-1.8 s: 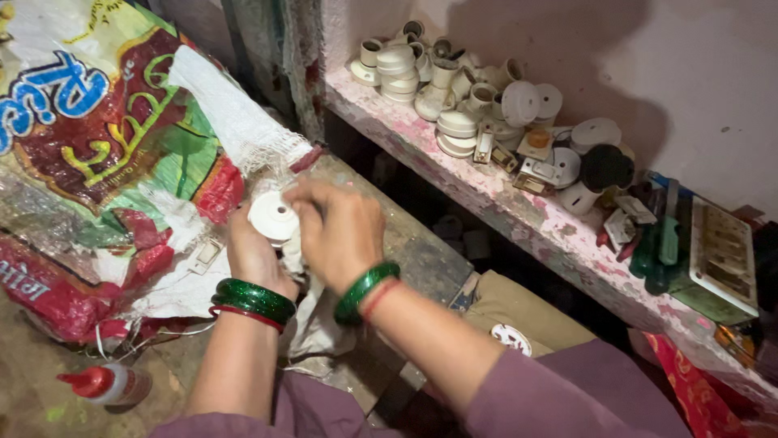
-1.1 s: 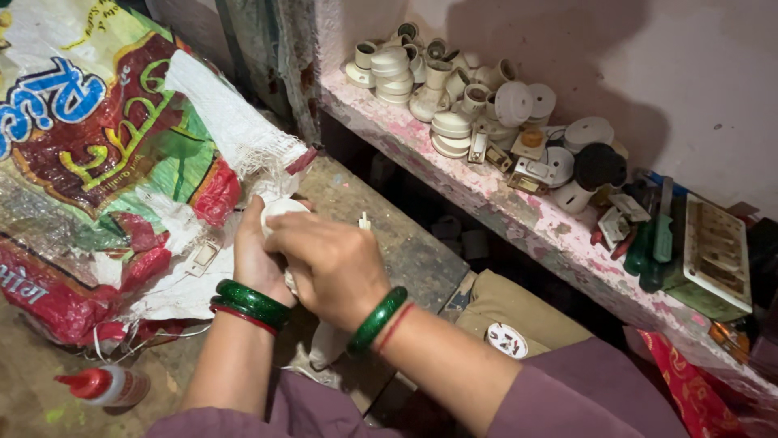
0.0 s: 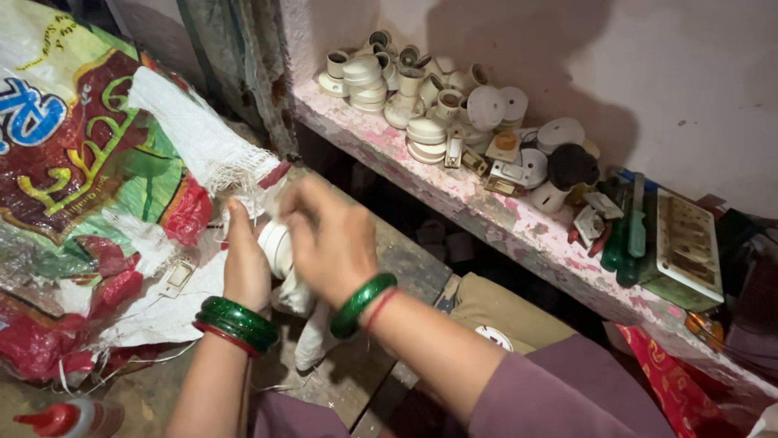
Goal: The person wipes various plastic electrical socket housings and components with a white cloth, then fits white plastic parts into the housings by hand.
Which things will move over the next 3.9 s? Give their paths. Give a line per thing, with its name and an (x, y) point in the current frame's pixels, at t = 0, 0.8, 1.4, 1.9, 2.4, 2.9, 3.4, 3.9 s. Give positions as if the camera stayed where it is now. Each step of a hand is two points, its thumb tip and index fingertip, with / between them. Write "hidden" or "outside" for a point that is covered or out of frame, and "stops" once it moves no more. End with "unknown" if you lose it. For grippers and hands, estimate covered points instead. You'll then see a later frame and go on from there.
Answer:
round white ceiling rose housing: (276, 248) (269, 242) (277, 233) (282, 229) (283, 231) (299, 231) (301, 230) (273, 240)
white wiping cloth: (304, 314) (258, 214) (308, 309) (322, 305) (319, 301) (333, 292) (330, 283) (319, 306)
left hand: (229, 201)/(276, 194) (296, 240)/(282, 253) (302, 227)/(286, 219) (299, 233)/(300, 228) (302, 240)/(302, 235) (314, 243)/(313, 231) (315, 239)/(309, 218) (297, 242)/(284, 240)
right hand: (296, 214)/(288, 206) (274, 223)/(266, 212) (282, 205)/(271, 201) (285, 203)/(273, 190) (287, 193)/(280, 185) (309, 191)/(305, 183) (322, 192)/(321, 185) (282, 225)/(276, 214)

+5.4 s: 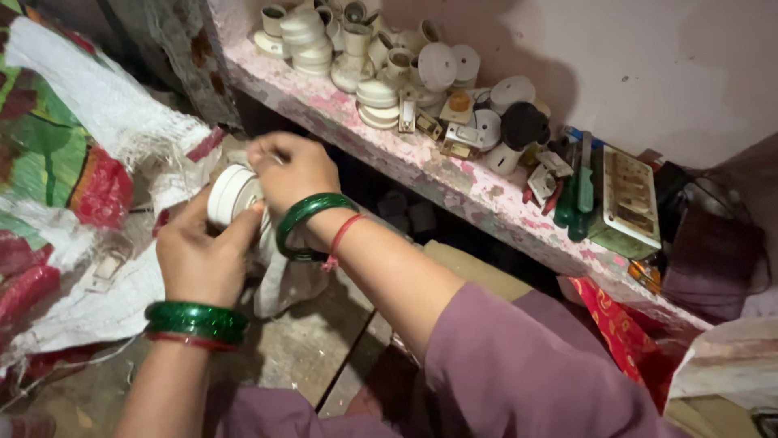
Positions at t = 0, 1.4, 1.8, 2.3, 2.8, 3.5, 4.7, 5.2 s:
round white ceiling rose housing: (236, 197) (217, 193) (189, 212) (194, 220) (190, 232) (199, 222) (213, 237) (258, 229)
white wiping cloth: (282, 274) (273, 259) (252, 288) (273, 311) (271, 319) (269, 313) (285, 312) (316, 299)
left hand: (256, 209)/(237, 188) (218, 197)/(188, 162) (145, 188)/(211, 177) (152, 198)/(202, 197) (157, 192)/(215, 187) (150, 198)/(193, 197) (164, 204)/(221, 216) (225, 181)/(278, 196)
right hand: (256, 159)/(247, 157) (256, 170)/(251, 169) (209, 171)/(229, 158) (224, 241)/(201, 237) (200, 224)/(184, 217) (236, 217)/(222, 208) (281, 218)/(285, 199) (306, 203)/(301, 186)

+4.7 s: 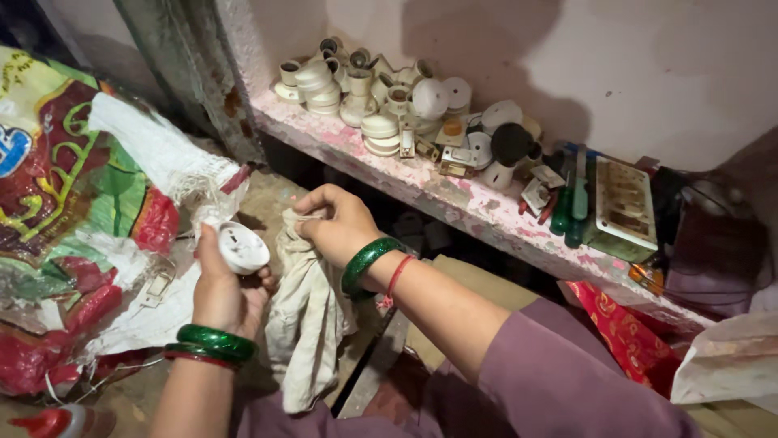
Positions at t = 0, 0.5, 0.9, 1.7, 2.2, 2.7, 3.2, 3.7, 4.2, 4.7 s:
round white ceiling rose housing: (242, 248) (272, 237) (357, 195) (417, 114) (408, 130) (414, 132) (409, 145) (413, 156) (415, 158) (431, 154)
white wiping cloth: (304, 310) (330, 298) (334, 285) (359, 222) (377, 222) (378, 227) (377, 230) (378, 236) (383, 233) (374, 243)
left hand: (202, 221)/(248, 231) (249, 198)/(293, 209) (368, 160)/(319, 192) (384, 153)/(375, 102) (396, 147)/(390, 117) (403, 163)/(395, 125) (396, 173)/(386, 143) (403, 181)/(397, 147) (402, 167)/(386, 150) (355, 152)/(352, 149)
right hand: (298, 228)/(301, 212) (318, 214)/(314, 200) (376, 218)/(372, 170) (416, 121)/(435, 95) (411, 137)/(430, 115) (418, 145)/(439, 101) (411, 147)/(424, 132) (421, 141)/(437, 127) (427, 135)/(428, 135) (364, 146)/(360, 157)

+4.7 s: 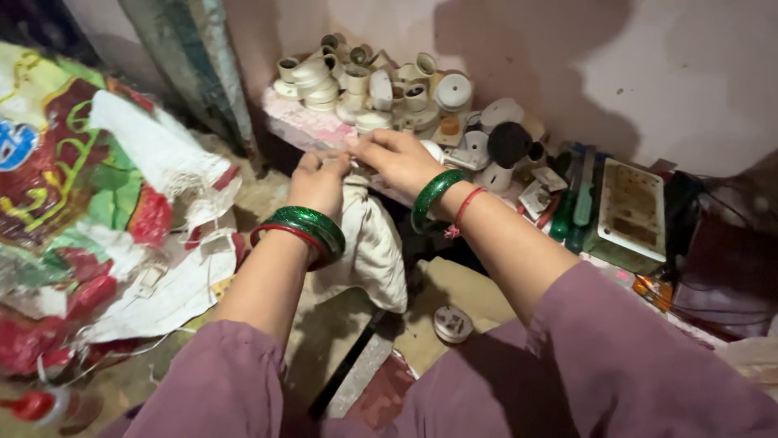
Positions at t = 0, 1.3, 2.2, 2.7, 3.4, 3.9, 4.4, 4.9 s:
white wiping cloth: (365, 243) (248, 279) (252, 307) (218, 234) (234, 229) (255, 303) (251, 331) (271, 322)
small white rectangular switch: (151, 277) hidden (214, 255) (209, 241) (219, 251) (219, 248) (225, 253) (231, 258)
left hand: (347, 152)/(346, 149) (173, 297)/(159, 266) (223, 229)/(236, 218) (216, 223)/(236, 210) (234, 219)/(248, 209) (218, 231)/(237, 215) (218, 228)/(232, 221) (233, 226)/(247, 213)
right hand: (354, 146)/(352, 157) (197, 239)/(200, 214) (221, 242)/(211, 230) (214, 229)/(209, 215) (231, 227)/(227, 215) (238, 258)/(237, 249) (221, 260)/(209, 249) (234, 234)/(226, 226)

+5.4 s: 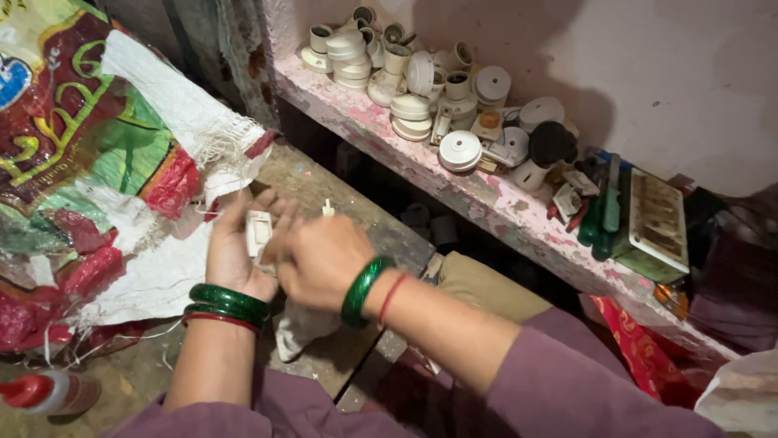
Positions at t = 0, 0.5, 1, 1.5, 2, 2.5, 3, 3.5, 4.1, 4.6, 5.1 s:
white wiping cloth: (304, 326) (282, 324) (290, 331) (321, 302) (313, 311) (346, 281) (288, 303) (298, 320) (353, 299) (408, 302) (487, 242)
small white rectangular switch: (258, 232) (248, 233) (261, 234) (275, 235) (257, 236) (235, 232) (243, 237) (248, 227) (273, 244) (371, 185) (508, 112)
left hand: (240, 194)/(269, 197) (230, 206)/(256, 195) (213, 194)/(271, 188) (254, 200)/(279, 194) (236, 211)/(261, 204) (207, 207)/(260, 190) (207, 191)/(246, 189) (234, 210)/(257, 198) (261, 223)/(267, 208) (366, 180)/(359, 164) (517, 173)/(484, 180)
right hand: (296, 264)/(278, 262) (270, 271)/(252, 252) (255, 229)/(252, 221) (292, 196)/(284, 188) (272, 227)/(281, 217) (244, 245)/(230, 212) (275, 227)/(264, 202) (258, 221)/(254, 206) (341, 218)/(357, 220) (381, 213)/(388, 212) (502, 124)/(492, 141)

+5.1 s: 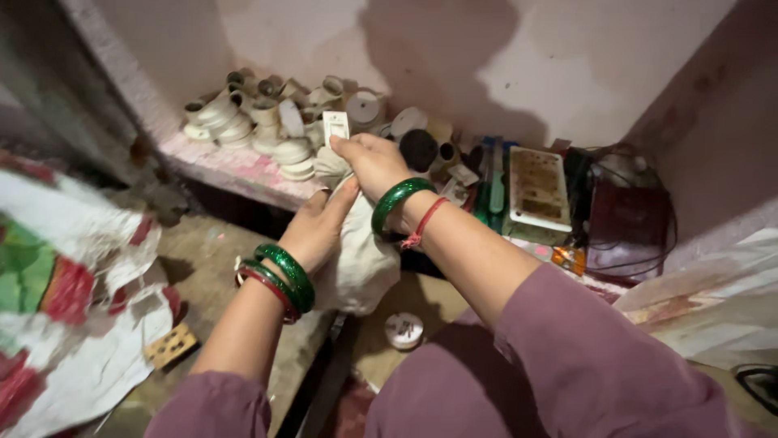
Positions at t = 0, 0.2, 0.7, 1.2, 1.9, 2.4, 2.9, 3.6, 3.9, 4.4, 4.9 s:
white wiping cloth: (359, 249) (340, 238) (336, 216) (327, 234) (165, 253) (132, 323) (140, 357) (151, 361) (149, 371) (118, 412) (109, 422)
small white rectangular switch: (336, 128) (353, 125) (371, 124) (369, 160) hidden hidden hidden hidden hidden hidden hidden
colourful printed rice sack: (61, 292) (61, 292) (61, 292) (61, 292) (61, 292) (61, 292) outside outside outside outside outside
left hand: (354, 182)/(347, 192) (350, 173)/(325, 161) (344, 155)/(340, 132) (338, 172)/(334, 164) (91, 194)/(110, 180) (68, 315)/(79, 301) (19, 336)/(30, 318) outside outside outside outside
right hand: (333, 140)/(334, 157) (352, 137)/(363, 152) (367, 148)/(385, 148) (385, 141)/(387, 145) (189, 222)/(181, 214) (89, 252)/(78, 260) (18, 320)/(27, 308) (35, 328)/(11, 287) (21, 342)/outside outside outside

